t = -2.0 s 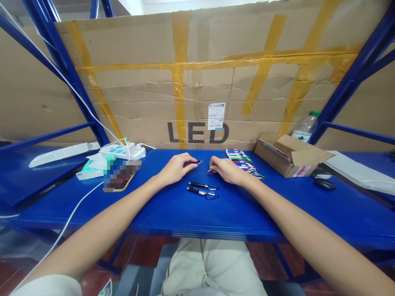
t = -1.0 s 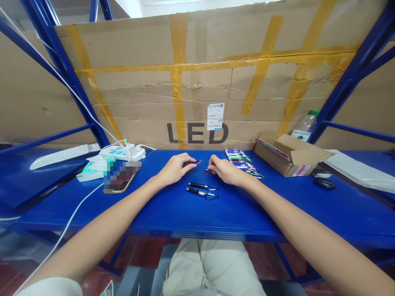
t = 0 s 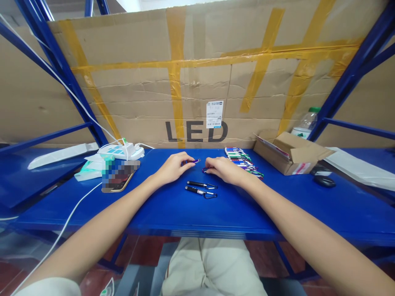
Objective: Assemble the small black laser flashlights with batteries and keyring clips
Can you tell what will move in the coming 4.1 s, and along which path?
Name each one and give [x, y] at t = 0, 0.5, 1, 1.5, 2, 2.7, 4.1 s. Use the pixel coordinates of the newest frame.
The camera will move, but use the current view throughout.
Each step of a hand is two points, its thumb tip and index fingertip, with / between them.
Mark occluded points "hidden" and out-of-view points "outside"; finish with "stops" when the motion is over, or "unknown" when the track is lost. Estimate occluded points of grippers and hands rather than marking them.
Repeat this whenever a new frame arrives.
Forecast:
purple carabiner clip: [206, 170] [205, 169] [205, 170] [207, 170] [206, 168] [204, 164] [202, 161]
right hand: [207, 171]/[207, 171] [208, 168]/[203, 171] [208, 168]/[204, 170] [207, 172]/[208, 172] [207, 169]/[204, 166] [205, 167]/[201, 164] [202, 164]/[199, 167]

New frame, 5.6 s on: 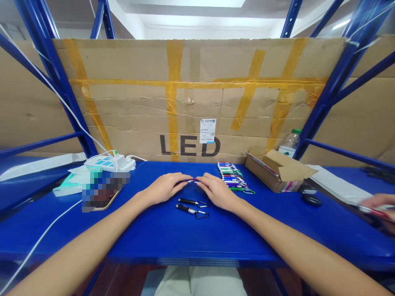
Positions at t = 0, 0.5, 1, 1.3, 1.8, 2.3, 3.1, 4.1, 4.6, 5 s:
purple carabiner clip: [196, 181] [195, 187] [190, 187] [192, 184] [196, 182] [202, 182] [201, 184] [200, 180] stops
right hand: [198, 182]/[195, 185] [233, 191]/[237, 194] [217, 165]/[221, 173] [206, 167]/[203, 169] [194, 186]/[195, 184] [199, 180]/[203, 186] [198, 179]/[202, 184] stops

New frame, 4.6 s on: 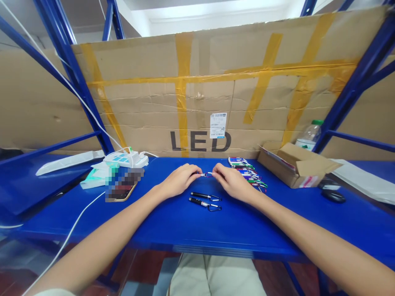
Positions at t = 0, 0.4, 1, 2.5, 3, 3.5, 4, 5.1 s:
purple laser flashlight: [199, 175] [200, 174] [200, 187] [194, 183] [185, 178] [171, 167] [173, 158] hidden
purple carabiner clip: [210, 173] [212, 173] [215, 192] [206, 187] [196, 179] [179, 169] hidden hidden
pair of black laser flashlights: [200, 199] [200, 199] [200, 199] [196, 188] [187, 182] [172, 170] [173, 161] hidden
left hand: [201, 175]/[202, 176] [201, 175]/[202, 175] [203, 189]/[203, 187] [200, 190]/[199, 184] [188, 183]/[188, 178] [170, 170]/[173, 169] [171, 161]/[174, 160] [185, 166]/[188, 163]
right hand: [213, 173]/[215, 177] [214, 174]/[217, 177] [218, 192]/[217, 190] [212, 190]/[201, 189] [218, 180]/[209, 179] [218, 181]/[212, 182] [221, 179]/[216, 180] [250, 188]/[252, 185]

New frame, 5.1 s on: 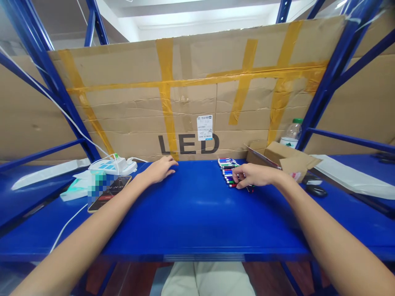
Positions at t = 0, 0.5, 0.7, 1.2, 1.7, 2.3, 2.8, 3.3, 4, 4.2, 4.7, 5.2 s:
red laser flashlight: [235, 186] [214, 187] [226, 188] [233, 186] [232, 185] [232, 187] [198, 192] [196, 191] [196, 190] [197, 189] [195, 190] [193, 190]
bunch of green and blue flashlights: [233, 182] [233, 182] [233, 182] [231, 182] [230, 181] [229, 183] [196, 188] [194, 187] [194, 186] [194, 185] [192, 185] [191, 186]
left hand: [174, 170]/[178, 166] [182, 177]/[182, 174] [183, 179]/[183, 177] [181, 179]/[181, 175] [181, 179]/[181, 176] [181, 180]/[181, 177] [186, 181]/[186, 178] [197, 194]/[198, 182] [191, 191]/[191, 184] [192, 191]/[192, 184] [191, 191]/[192, 184] [190, 193]/[190, 183]
right hand: [237, 189]/[239, 185] [217, 188]/[219, 188] [227, 191]/[232, 189] [236, 189]/[233, 179] [235, 188]/[233, 180] [235, 189]/[235, 182] [200, 192]/[200, 188] [202, 195]/[202, 185] [207, 191]/[207, 187] [203, 192]/[202, 182] [206, 190]/[203, 186] [201, 189]/[199, 188]

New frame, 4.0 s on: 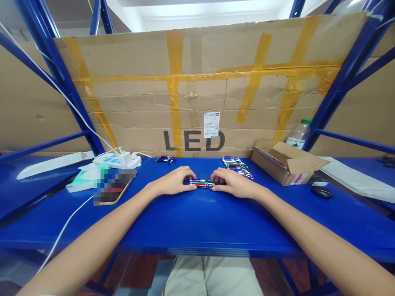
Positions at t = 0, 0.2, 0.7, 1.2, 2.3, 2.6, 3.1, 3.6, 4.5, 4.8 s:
red laser flashlight: [202, 187] [203, 186] [202, 186] [200, 186] [201, 185] [202, 185] [197, 186] [200, 187] [197, 174] [199, 175]
left hand: [197, 187]/[196, 180] [198, 187]/[198, 180] [197, 187]/[197, 180] [196, 189]/[196, 179] [195, 187]/[195, 179] [196, 187]/[196, 180] [190, 186]/[193, 175] [191, 173]/[192, 173] [200, 175]/[197, 176] [199, 174]/[194, 179]
right hand: [213, 188]/[213, 183] [209, 188]/[207, 179] [211, 186]/[208, 183] [207, 185]/[204, 184] [215, 177]/[210, 182] [214, 179]/[208, 184] [203, 186]/[201, 186] [204, 188]/[205, 188] [204, 174]/[202, 175] [203, 176]/[204, 178]

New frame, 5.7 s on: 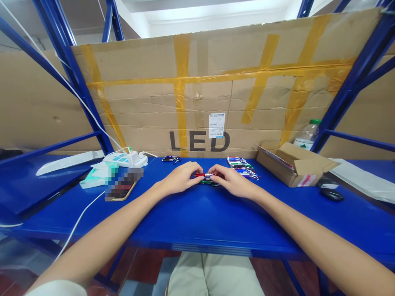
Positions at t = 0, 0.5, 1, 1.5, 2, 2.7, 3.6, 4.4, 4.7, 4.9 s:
right hand: [210, 177]/[208, 177] [210, 174]/[210, 172] [211, 174]/[214, 176] [212, 168]/[214, 169] [212, 166]/[210, 165] [210, 171]/[206, 167] [210, 170]/[212, 170] [211, 174]/[205, 173] [213, 175]/[203, 174] [215, 176]/[204, 173]

